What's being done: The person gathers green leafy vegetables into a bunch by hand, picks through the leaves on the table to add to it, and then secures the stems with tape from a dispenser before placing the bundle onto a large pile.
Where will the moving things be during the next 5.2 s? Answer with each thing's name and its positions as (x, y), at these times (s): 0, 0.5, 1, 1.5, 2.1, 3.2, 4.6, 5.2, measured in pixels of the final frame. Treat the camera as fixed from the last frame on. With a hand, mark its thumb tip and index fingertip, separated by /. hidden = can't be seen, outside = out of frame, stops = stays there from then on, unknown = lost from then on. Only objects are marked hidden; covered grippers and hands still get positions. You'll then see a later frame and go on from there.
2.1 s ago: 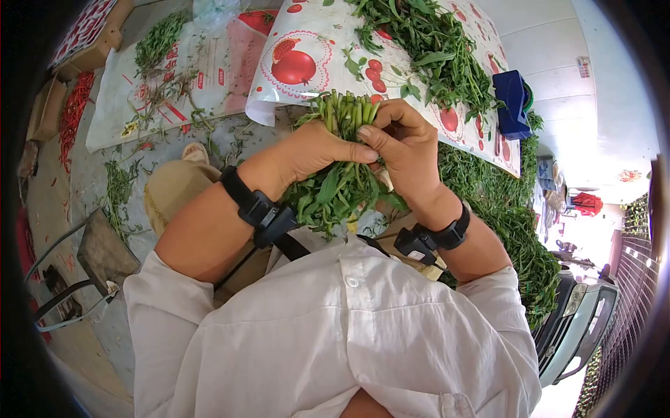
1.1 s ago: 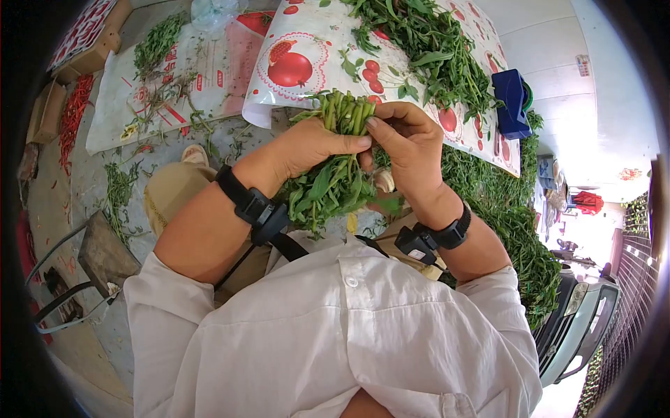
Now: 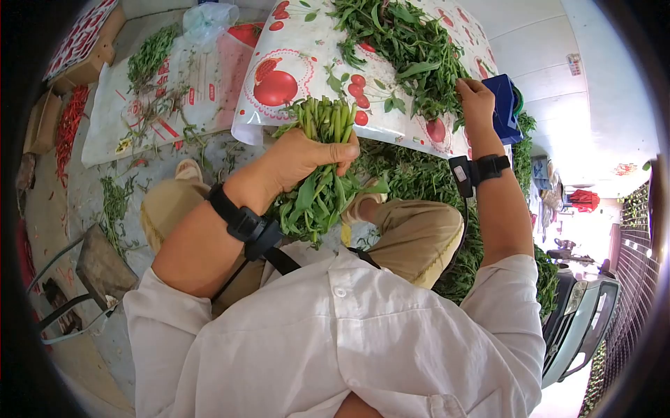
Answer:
left hand: (359, 148)/(349, 156) (358, 146)/(351, 155) (357, 149)/(351, 156) (357, 148)/(345, 163) (357, 150)/(344, 161) (352, 147)/(344, 154) (348, 144)/(353, 132) (350, 149)/(356, 139)
right hand: (457, 80)/(457, 81) (462, 83)/(458, 76) (477, 78)/(478, 72) (451, 90)/(445, 78) (471, 80)/(471, 73) (574, 128)/(580, 126) (360, 129)/(365, 102) (357, 127)/(358, 111)

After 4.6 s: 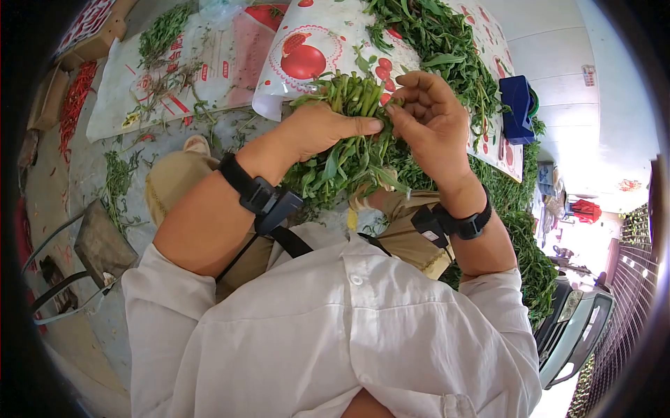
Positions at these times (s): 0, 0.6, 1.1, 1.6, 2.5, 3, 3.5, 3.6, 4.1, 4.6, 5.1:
leafy green stalk: hidden hidden hidden hidden (484, 108) (484, 113) (428, 112) (414, 112) (373, 103) hidden hidden
left hand: (381, 123)/(383, 112) (381, 128)/(386, 119) (387, 137)/(390, 124) (379, 133)/(386, 118) (390, 125)/(382, 135) (388, 123)/(379, 133) (375, 104)/(384, 100) (373, 102)/(385, 92) (369, 104)/(379, 93) (374, 110)/(382, 99) (384, 126)/(388, 127)
right hand: (393, 109)/(400, 82) (391, 106)/(392, 91) (388, 104)/(391, 93) (383, 108)/(388, 98) (488, 93)/(494, 90) (493, 102)/(492, 100) (421, 128)/(430, 107) (406, 134)/(417, 106) (384, 139)/(388, 106) (381, 140)/(380, 116) (387, 109)/(382, 103)

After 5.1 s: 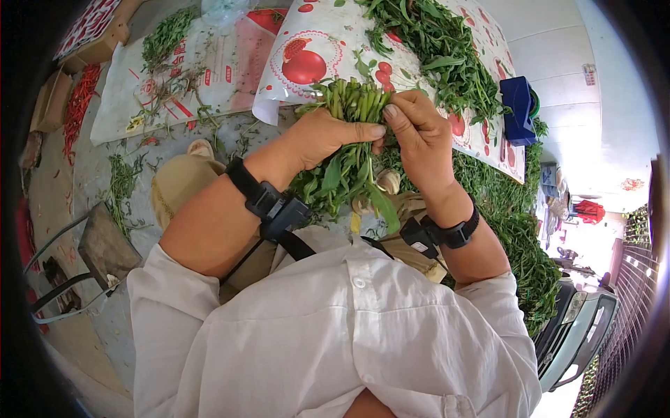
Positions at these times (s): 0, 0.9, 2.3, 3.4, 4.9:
leafy green stalk: hidden (486, 99) (509, 128) (451, 184) hidden
left hand: (383, 130)/(387, 130) (378, 123)/(376, 128) (380, 127)/(374, 135) (377, 128)/(379, 129) (384, 138)/(388, 134)
right hand: (386, 113)/(381, 106) (489, 100)/(488, 95) (508, 144)/(508, 136) (479, 162)/(471, 157) (383, 122)/(388, 110)

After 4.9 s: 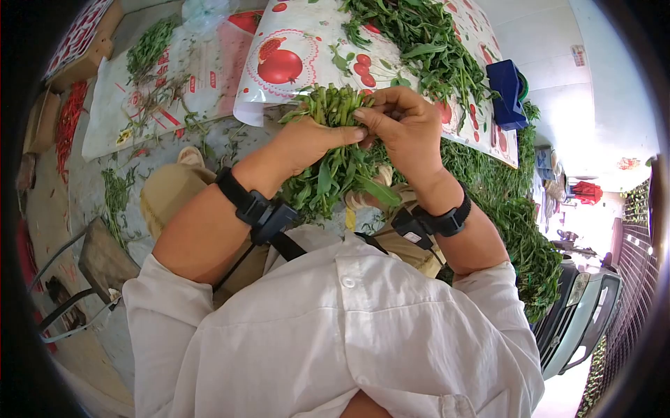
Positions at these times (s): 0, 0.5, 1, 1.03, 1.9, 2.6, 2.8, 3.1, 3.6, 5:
bunch of leafy greens: (333, 157) (328, 151) (327, 149) (327, 149) (325, 150) (325, 145) (327, 153) stops
leafy green stalk: hidden (466, 106) (466, 105) (466, 105) (470, 102) (391, 130) (376, 129) (374, 123) (396, 143) hidden
left hand: (363, 130)/(368, 126) (362, 127)/(362, 123) (363, 123)/(362, 131) (363, 123)/(361, 131) (359, 126)/(357, 135) (358, 112)/(367, 103) (365, 129)/(369, 111) (362, 127)/(363, 122) (356, 122)/(356, 113) (364, 126)/(358, 135)
right hand: (360, 114)/(365, 102) (472, 104)/(472, 99) (471, 108)/(462, 95) (472, 108)/(464, 95) (479, 106)/(481, 94) (407, 130)/(406, 117) (387, 130)/(384, 119) (382, 126)/(381, 113) (415, 134)/(415, 117) (404, 100)/(402, 95)

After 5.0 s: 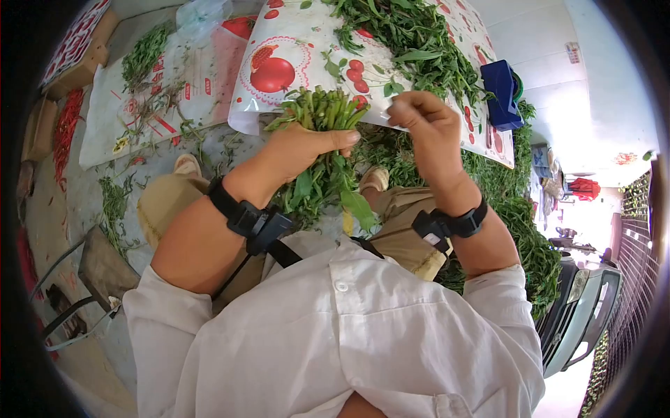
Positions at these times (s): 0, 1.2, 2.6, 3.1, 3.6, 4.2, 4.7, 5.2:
leafy green stalk: hidden (482, 67) (424, 169) (358, 136) (356, 145) hidden hidden hidden
left hand: (356, 134)/(351, 143) (358, 139)/(349, 147) (352, 131)/(349, 138) (349, 133)/(352, 111) (350, 140)/(353, 122) (346, 128)/(351, 111) (350, 139)/(354, 122) (352, 138)/(356, 126)
right hand: (397, 107)/(395, 102) (491, 88)/(486, 90) (463, 159)/(460, 155) (352, 119)/(358, 114) (346, 125)/(353, 120) (357, 121)/(357, 108) (351, 126)/(352, 118) (358, 122)/(360, 115)

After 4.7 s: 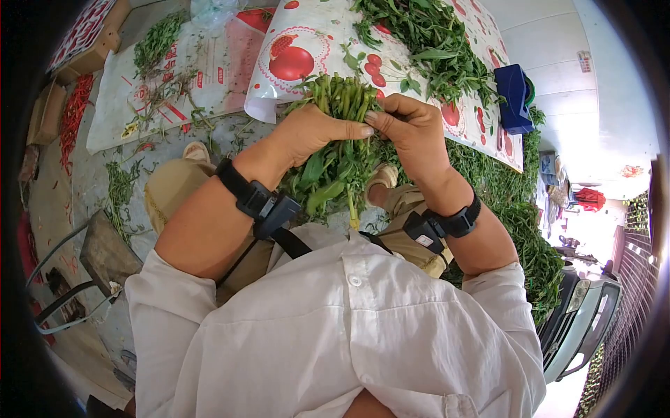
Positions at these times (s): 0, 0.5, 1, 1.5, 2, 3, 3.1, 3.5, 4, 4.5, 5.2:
leafy green stalk: hidden hidden hidden hidden hidden (477, 86) (479, 88) (402, 135) (368, 129) hidden hidden
left hand: (369, 129)/(373, 113) (370, 129)/(374, 118) (366, 133)/(369, 122) (377, 140)/(381, 124) (376, 145)/(382, 132) (378, 140)/(381, 128) (379, 136)/(378, 125) (371, 118)/(371, 110) (365, 116)/(369, 97) (365, 122)/(368, 104) (376, 135)/(373, 128)
right hand: (370, 117)/(371, 110) (377, 114)/(379, 107) (458, 77)/(442, 79) (382, 132)/(378, 114) (442, 123)/(438, 113) (480, 97)/(480, 89) (481, 96)/(482, 87) (404, 119)/(400, 100) (377, 124)/(374, 93) (380, 121)/(371, 96) (445, 53)/(453, 37)

